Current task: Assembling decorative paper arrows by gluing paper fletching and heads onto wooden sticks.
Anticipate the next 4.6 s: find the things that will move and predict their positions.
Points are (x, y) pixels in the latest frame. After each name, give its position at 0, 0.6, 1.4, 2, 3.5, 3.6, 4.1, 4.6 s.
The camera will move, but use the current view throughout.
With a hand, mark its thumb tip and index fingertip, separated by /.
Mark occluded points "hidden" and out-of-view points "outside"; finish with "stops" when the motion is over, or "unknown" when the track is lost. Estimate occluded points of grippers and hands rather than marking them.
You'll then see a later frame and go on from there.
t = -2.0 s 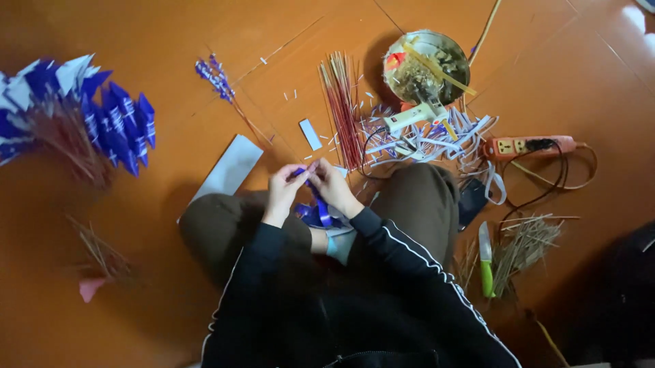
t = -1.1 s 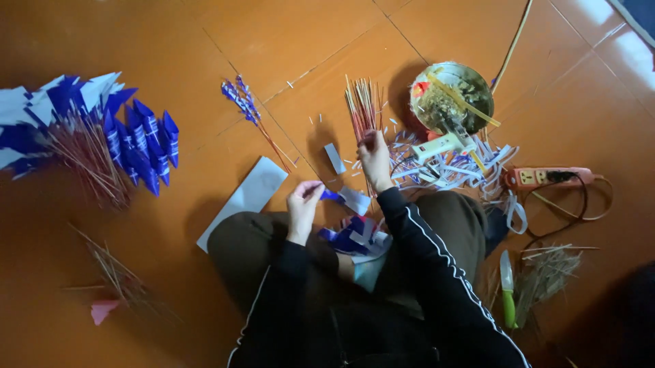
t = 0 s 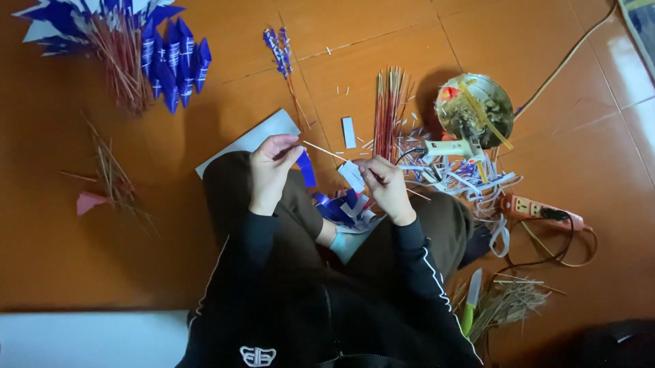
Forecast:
blue and white fringed paper strip: (306, 168) (320, 168) (323, 165) (327, 171) (309, 175) (308, 173) (311, 152) (308, 162)
thin red wooden stick: (363, 169) (373, 177) (375, 190) (375, 190) (343, 174) (343, 173) (352, 183) (349, 179)
left hand: (303, 147)/(297, 140) (314, 153)/(310, 151) (324, 159)/(322, 150) (328, 162)/(329, 155) (314, 149)/(309, 148) (314, 150)/(310, 149) (309, 140)/(310, 142) (306, 136)/(299, 140)
right hand: (361, 167)/(353, 166) (342, 170)/(336, 161) (344, 166)/(325, 159) (344, 170)/(328, 163) (325, 161)/(313, 154) (324, 161)/(313, 154) (321, 163)/(322, 167) (320, 160)/(323, 155)

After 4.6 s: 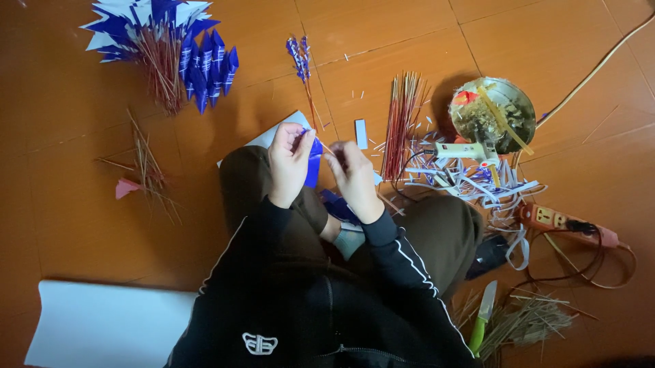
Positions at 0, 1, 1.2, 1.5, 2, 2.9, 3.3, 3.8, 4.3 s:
blue and white fringed paper strip: (313, 156) (313, 144) (308, 142) (313, 152) (307, 148) (304, 135) (293, 120) stops
thin red wooden stick: (352, 174) (347, 167) (343, 163) (333, 161) (335, 161) (324, 154) (322, 150) (318, 150) (316, 148)

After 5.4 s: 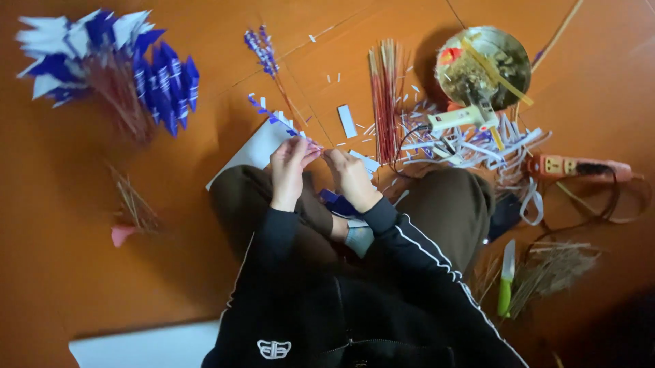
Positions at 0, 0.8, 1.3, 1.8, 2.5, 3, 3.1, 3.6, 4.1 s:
blue and white fringed paper strip: (276, 119) (300, 133) (257, 123) (214, 122) (213, 122) (213, 123) (217, 124) (215, 124) (220, 125)
thin red wooden stick: (316, 146) (329, 161) (296, 150) (255, 147) (256, 147) (256, 148) (261, 150) stops
white hot glue gun: (474, 113) (474, 123) (458, 107) (314, 168) (313, 163) (337, 142) (368, 119) (432, 104) (432, 104)
left hand: (304, 136)/(307, 141) (321, 154)/(318, 154) (287, 140)/(281, 142) (251, 138)/(248, 139) (250, 136)/(248, 139) (249, 137)/(247, 140) (253, 138)/(250, 141) (259, 141)/(257, 144) (262, 139)/(259, 143)
right hand: (323, 156)/(325, 157) (459, 132)/(449, 136) (427, 121)/(438, 124) (328, 175)/(336, 175) (327, 172)/(337, 174) (344, 159)/(351, 150) (370, 129)/(377, 126) (421, 102)/(420, 115) (291, 165)/(296, 163)

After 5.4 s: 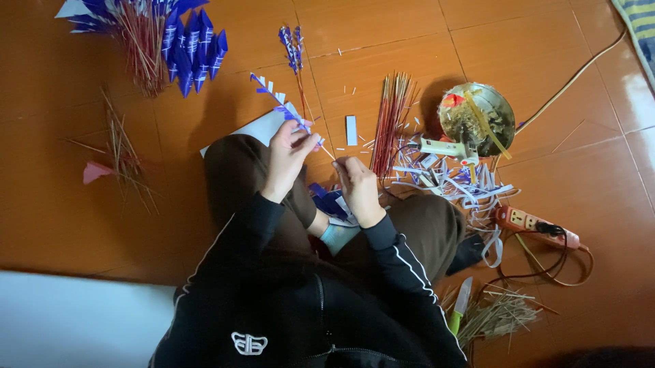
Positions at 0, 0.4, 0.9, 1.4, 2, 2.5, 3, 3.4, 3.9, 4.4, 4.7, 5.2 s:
blue and white fringed paper strip: (286, 107) (295, 97) (291, 110) (323, 58) (312, 52) (312, 52) (312, 52) hidden hidden hidden hidden hidden
thin red wooden stick: (318, 141) (321, 144) (313, 148) (331, 96) (318, 86) (318, 86) (318, 86) hidden hidden hidden hidden hidden
blue and white fringed paper strip: hidden hidden hidden hidden hidden hidden (365, 207) (364, 192) (332, 186) (325, 197) stops
left hand: (316, 135)/(310, 125) (322, 141)/(308, 123) (314, 145)/(296, 128) (309, 134)/(301, 121) (306, 133)/(307, 129) (315, 139)/(316, 130) (314, 141)/(316, 139) (368, 197)/(367, 176) (337, 176)/(342, 172) (332, 170)/(337, 171) (330, 175)/(332, 173) (321, 181)/(324, 172)
right hand: (334, 165)/(335, 164) (334, 165)/(332, 169) (328, 177)/(326, 185) (337, 140)/(332, 143) (366, 159)/(368, 154) (382, 179)/(384, 175) (370, 200)/(374, 194) (371, 180)/(372, 174) (379, 161)/(381, 162) (374, 163)/(380, 166) (374, 168)/(378, 167) (369, 161)/(370, 164)

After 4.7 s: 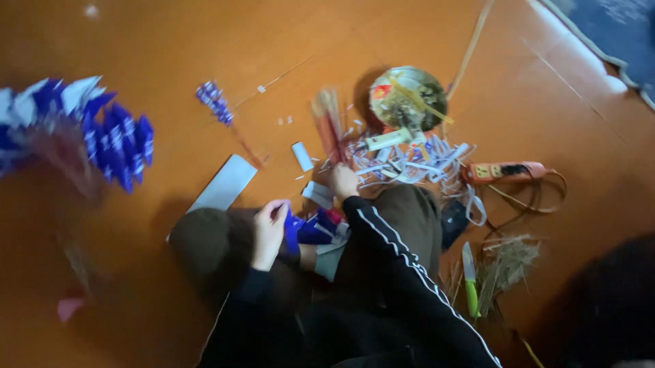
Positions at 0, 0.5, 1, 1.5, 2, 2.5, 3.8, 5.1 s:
blue and white fringed paper strip: (291, 230) (289, 229) (292, 232) (284, 229) (212, 193) (179, 195) (250, 201) (255, 201)
thin red wooden stick: hidden hidden hidden (332, 139) (306, 166) (298, 187) (301, 194) (297, 195)
left hand: (288, 206)/(289, 203) (282, 214)/(282, 204) (286, 221)/(286, 211) (276, 218)/(277, 212) (209, 179)/(202, 174) (161, 175)/(151, 167) (238, 178)/(238, 180) (247, 183)/(244, 184)
right hand: (337, 171)/(341, 168) (328, 169)/(331, 171) (331, 170)/(334, 172) (327, 155)/(331, 148) (303, 174)/(294, 169) (295, 190)/(285, 192) (261, 187)/(242, 182) (269, 191)/(257, 188)

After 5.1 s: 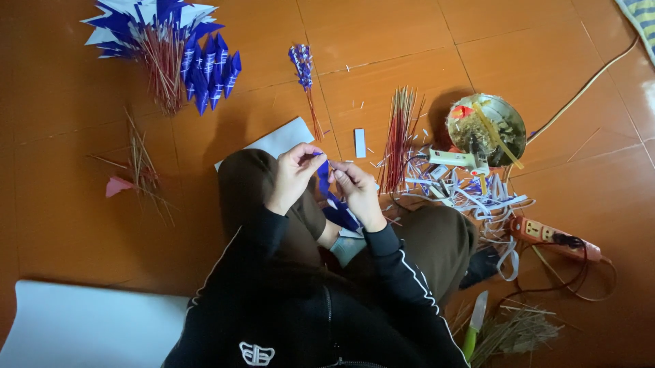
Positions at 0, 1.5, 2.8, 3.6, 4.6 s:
blue and white fringed paper strip: (323, 176) (298, 149) (277, 141) (287, 137) (262, 129)
thin red wooden stick: (363, 186) (342, 174) (312, 157) (319, 163) (298, 152)
left hand: (324, 157)/(321, 157) (307, 142)/(305, 142) (286, 133)/(281, 130) (302, 141)/(298, 140) (281, 135)/(280, 138)
right hand: (339, 172)/(330, 166) (331, 166)/(327, 174) (335, 174)/(333, 177) (332, 176)/(331, 176) (386, 157)/(394, 142)

